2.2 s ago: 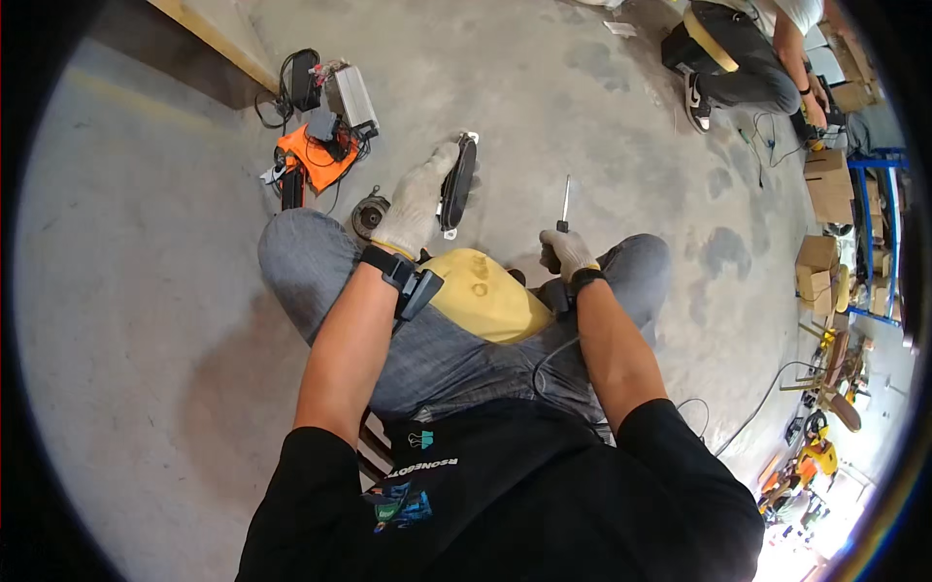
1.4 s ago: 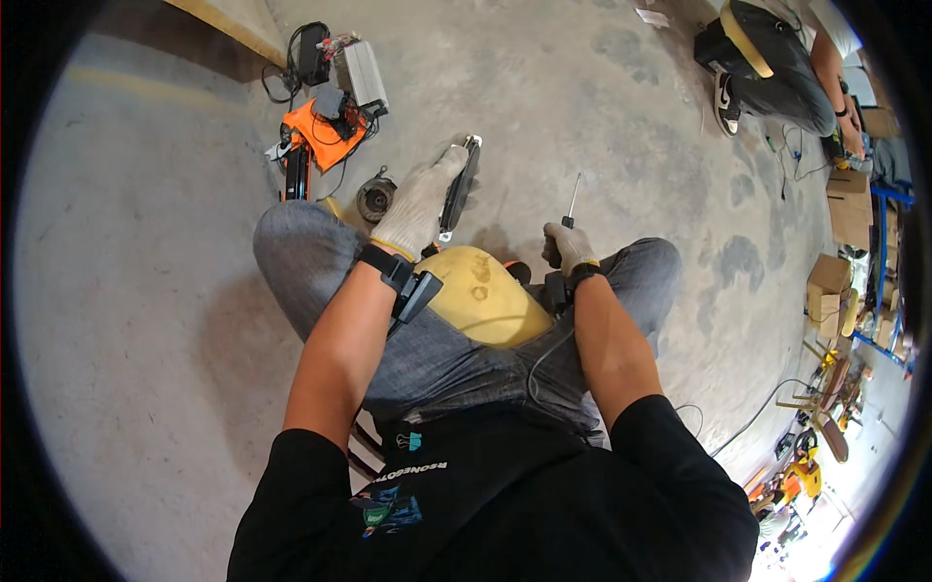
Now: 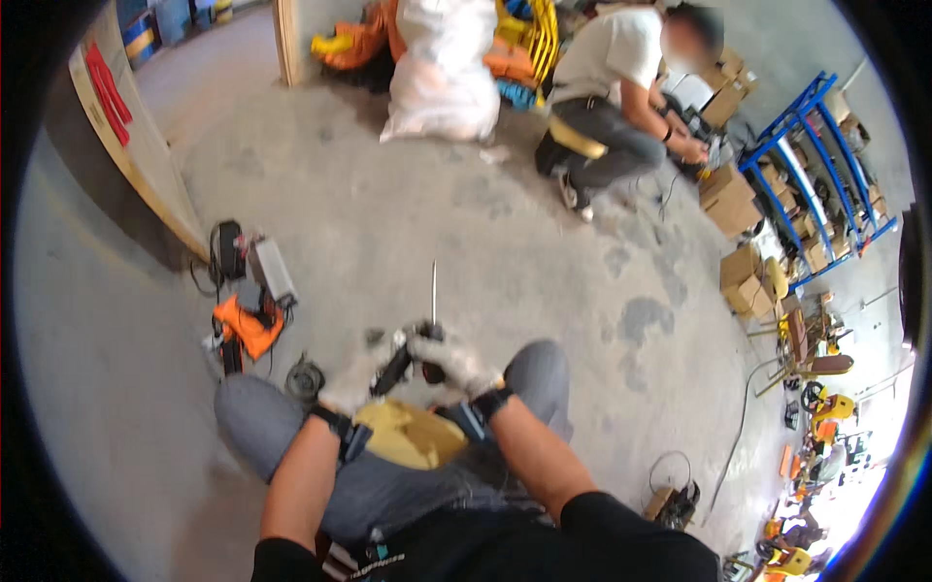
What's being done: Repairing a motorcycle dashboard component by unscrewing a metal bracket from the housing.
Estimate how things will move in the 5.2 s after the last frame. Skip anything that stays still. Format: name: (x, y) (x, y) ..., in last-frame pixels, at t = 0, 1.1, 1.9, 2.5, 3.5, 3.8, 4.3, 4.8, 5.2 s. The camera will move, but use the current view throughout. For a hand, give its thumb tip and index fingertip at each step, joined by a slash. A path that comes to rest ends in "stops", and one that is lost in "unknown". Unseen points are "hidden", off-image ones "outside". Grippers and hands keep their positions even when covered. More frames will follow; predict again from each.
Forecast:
black dashboard display unit with metal bracket and cable: (393, 365) (398, 322) (392, 325) stops
screwdriver with black and red handle: (434, 323) (469, 331) (465, 341) (463, 341) stops
left hand: (406, 334)/(411, 332) (405, 336)/(405, 323) (401, 338)/(401, 325) (403, 337)/(392, 317) (402, 337)/(385, 310) stops
right hand: (420, 337)/(413, 334) (473, 353)/(471, 336) (500, 353)/(492, 339) (499, 350)/(490, 341) (494, 343)/(495, 329) (499, 333)/(489, 329) stops

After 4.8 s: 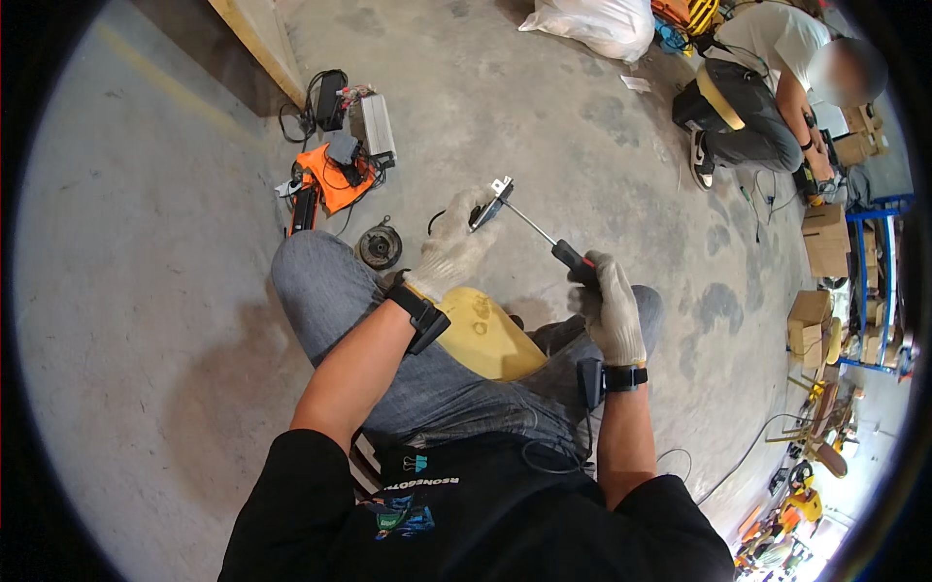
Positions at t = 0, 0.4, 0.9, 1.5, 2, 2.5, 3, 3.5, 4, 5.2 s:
screwdriver with black and red handle: (559, 247) (563, 246) (562, 249) (564, 245) (558, 249) (558, 248) (560, 250) (559, 249) (585, 227) (538, 221)
right hand: (607, 259)/(595, 252) (612, 258)/(599, 251) (595, 268)/(580, 264) (612, 263)/(594, 253) (605, 260)/(590, 251) (592, 269)/(576, 265) (599, 266)/(587, 258) (595, 273)/(587, 260) (560, 251)/(552, 226) (519, 234)/(524, 236)

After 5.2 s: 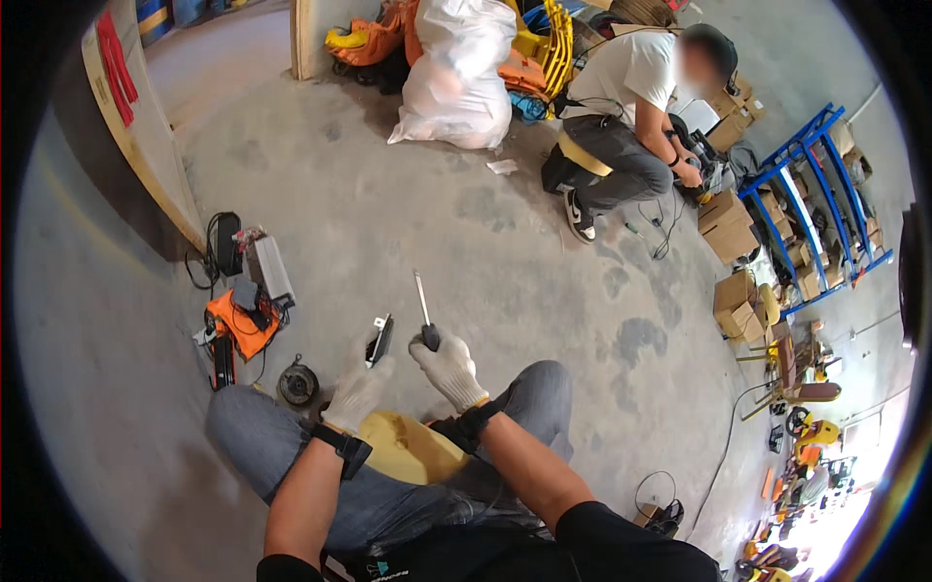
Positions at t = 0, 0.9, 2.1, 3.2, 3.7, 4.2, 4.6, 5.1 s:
black dashboard display unit with metal bracket and cable: (379, 342) (366, 334) (400, 352) (366, 329) (350, 324) (353, 320) stops
screwdriver with black and red handle: (428, 327) (478, 363) (455, 316) (416, 354) (437, 343) (424, 357) stops
left hand: (386, 359)/(374, 331) (358, 323)/(365, 313) (383, 332)/(402, 335) (361, 314)/(368, 304) (366, 330)/(366, 303) (371, 332)/(367, 299) (372, 333)/(368, 301) (375, 325)/(373, 296)
right hand: (414, 344)/(420, 344) (460, 374)/(464, 379) (431, 329)/(422, 319) (396, 358)/(390, 360) (443, 377)/(439, 350) (446, 380)/(434, 363) (446, 378)/(431, 370) (454, 372)/(434, 362)

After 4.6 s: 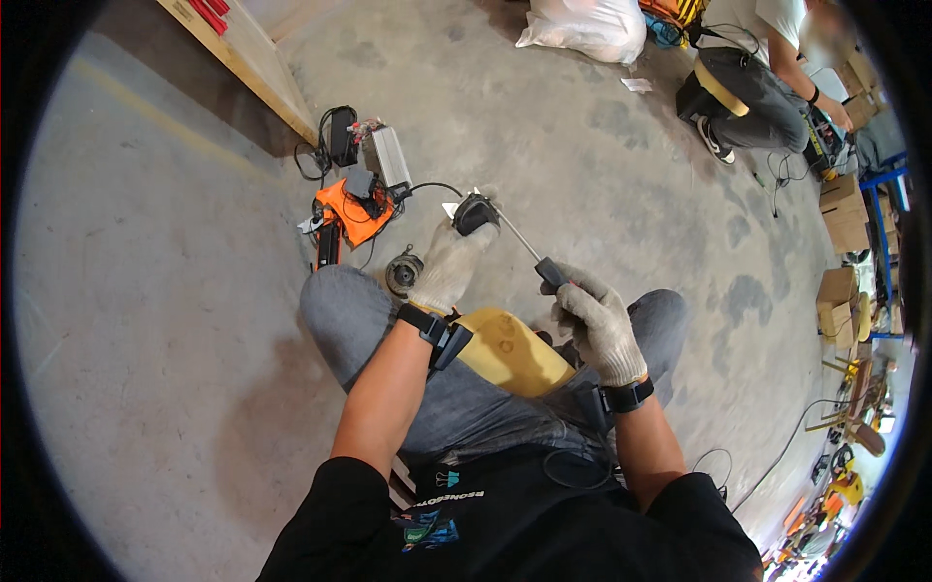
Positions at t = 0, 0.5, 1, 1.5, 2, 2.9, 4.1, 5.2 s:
black dashboard display unit with metal bracket and cable: (473, 214) (479, 211) (482, 228) (491, 227) (483, 220) (465, 222) (478, 224) (487, 222)
screwdriver with black and red handle: (543, 263) (550, 261) (550, 280) (563, 273) (558, 262) (552, 254) (566, 256) (569, 261)
left hand: (493, 230)/(493, 197) (498, 221)/(499, 192) (491, 241)/(495, 216) (497, 240)/(496, 222) (493, 236)/(489, 209) (487, 232)/(482, 201) (495, 232)/(492, 200) (503, 233)/(501, 199)
right hand: (565, 290)/(550, 278) (575, 285)/(555, 271) (573, 287)/(550, 297) (583, 283)/(574, 277) (600, 269)/(587, 267) (600, 272)/(589, 266) (611, 277)/(602, 266) (606, 284)/(601, 266)

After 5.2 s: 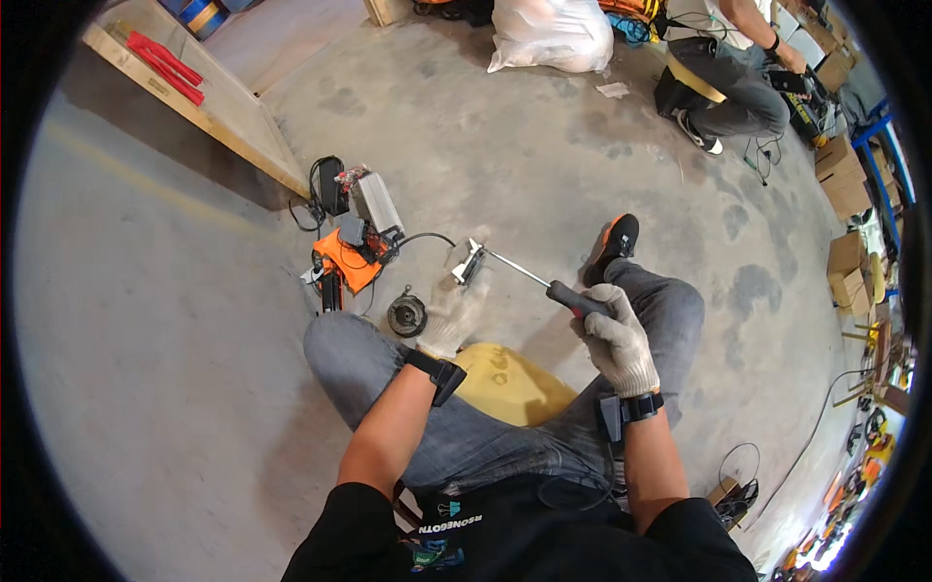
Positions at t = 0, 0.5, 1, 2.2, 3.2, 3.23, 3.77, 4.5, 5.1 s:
black dashboard display unit with metal bracket and cable: (469, 262) (470, 265) (464, 259) (481, 283) (496, 303) (499, 305) (505, 303) (472, 260) (509, 292)
screwdriver with black and red handle: (553, 290) (554, 289) (565, 290) (564, 304) (611, 248) (612, 248) (618, 251) (621, 255) (539, 285)
left hand: (486, 271)/(480, 236) (488, 268)/(484, 258) (484, 270)/(481, 244) (497, 294)/(505, 282) (507, 302)/(510, 304) (510, 304)/(511, 307) (514, 302)/(514, 302) (480, 265)/(481, 257) (513, 279)/(513, 273)
right hand: (593, 307)/(587, 289) (601, 293)/(589, 287) (606, 296)/(590, 291) (607, 299)/(592, 302) (647, 267)/(624, 271) (647, 267)/(624, 272) (651, 274)/(628, 272) (626, 274)/(614, 278) (519, 313)/(525, 305)

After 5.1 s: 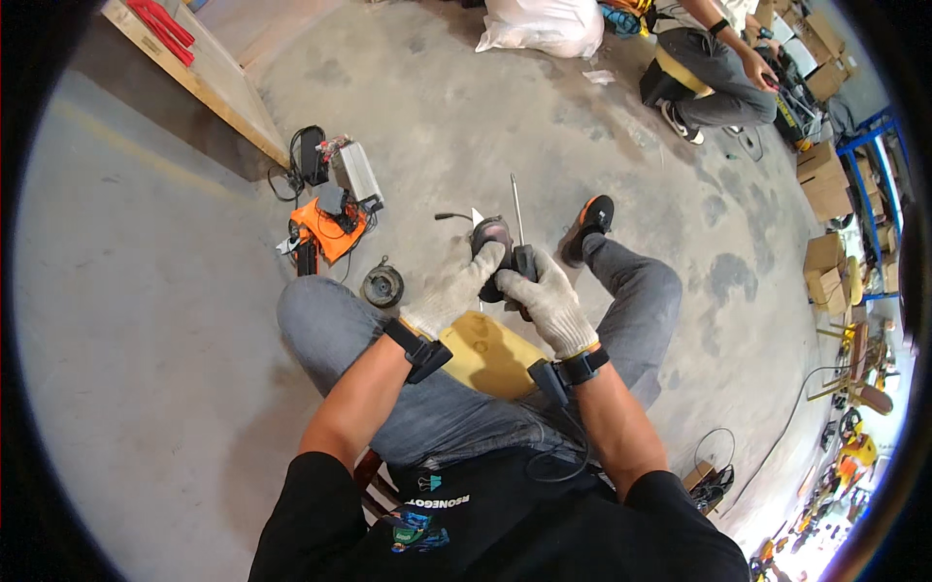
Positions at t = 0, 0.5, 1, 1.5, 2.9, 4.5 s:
black dashboard display unit with metal bracket and cable: (492, 255) (492, 257) (465, 227) (470, 231) (477, 238) (483, 253)
screwdriver with black and red handle: (523, 249) (522, 248) (542, 272) (548, 275) (554, 276) (563, 267)
left hand: (497, 241)/(496, 238) (506, 253)/(516, 235) (483, 238)/(484, 218) (490, 232)/(490, 218) (487, 247)/(498, 212) (491, 257)/(492, 227)
right hand: (502, 275)/(508, 270) (502, 279)/(502, 268) (554, 307)/(550, 279) (575, 300)/(560, 283) (576, 301)/(569, 280) (597, 270)/(580, 265)

